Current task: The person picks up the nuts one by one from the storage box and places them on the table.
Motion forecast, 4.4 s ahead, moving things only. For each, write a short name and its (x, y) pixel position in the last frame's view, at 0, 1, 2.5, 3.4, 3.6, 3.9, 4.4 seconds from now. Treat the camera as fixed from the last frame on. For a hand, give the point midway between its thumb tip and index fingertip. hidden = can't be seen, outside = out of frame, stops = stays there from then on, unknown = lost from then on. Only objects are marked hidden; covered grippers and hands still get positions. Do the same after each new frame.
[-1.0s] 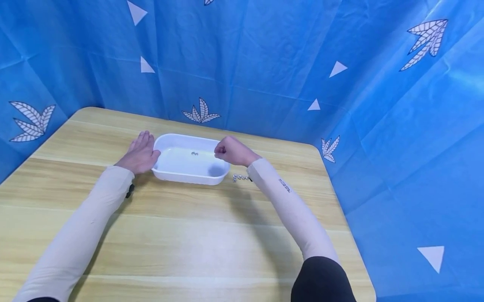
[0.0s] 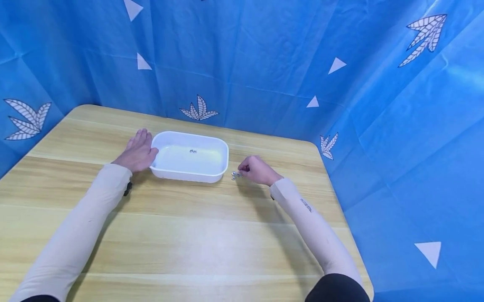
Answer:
right hand: (235, 173) (236, 178) (228, 155) (197, 147) (192, 147) (185, 148) (182, 149)

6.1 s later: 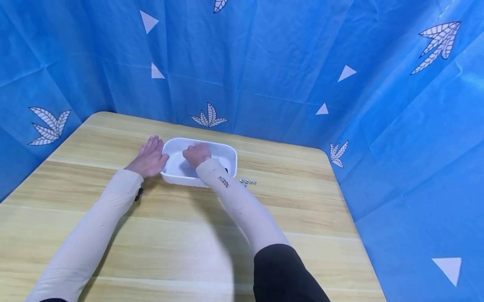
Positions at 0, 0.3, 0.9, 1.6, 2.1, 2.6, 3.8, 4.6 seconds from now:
small silver hex nut: hidden hidden hidden hidden (190, 157) (192, 156) (216, 156) (241, 166)
right hand: (187, 160) (189, 159) (190, 159) (190, 159) (190, 158) (190, 157) (212, 157) (236, 169)

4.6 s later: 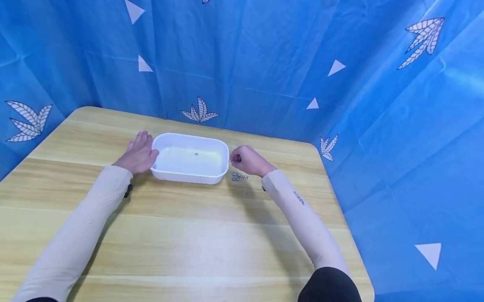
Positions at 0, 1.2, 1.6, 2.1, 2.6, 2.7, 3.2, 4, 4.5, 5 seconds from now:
small silver hex nut: (233, 161) (241, 179) stops
right hand: (228, 164) (238, 183) (238, 183) (237, 182) (237, 173) (236, 168) (223, 153) (196, 150) (191, 148) (187, 151)

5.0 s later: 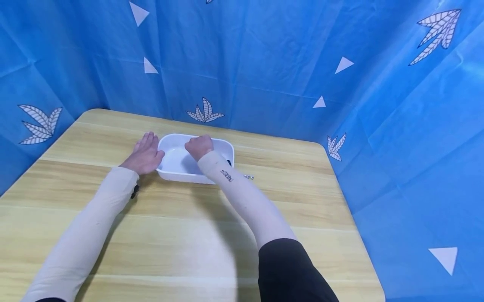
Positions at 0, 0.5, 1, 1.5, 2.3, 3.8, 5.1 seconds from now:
right hand: (193, 152) (189, 157) (188, 159) (187, 157) (187, 157) (195, 155) (214, 156)

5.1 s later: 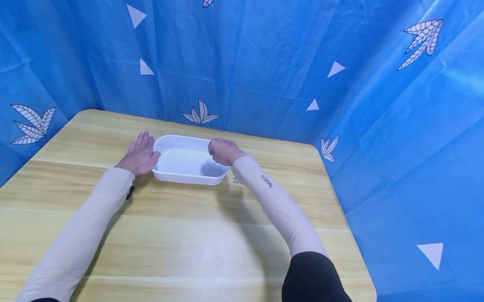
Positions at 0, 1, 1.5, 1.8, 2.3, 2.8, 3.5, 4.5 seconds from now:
small silver hex nut: (212, 154) (237, 162) (245, 173) (245, 179) (245, 181) (245, 181) (248, 183) hidden
right hand: (210, 157) (235, 165) (241, 175) (244, 181) (243, 184) stops

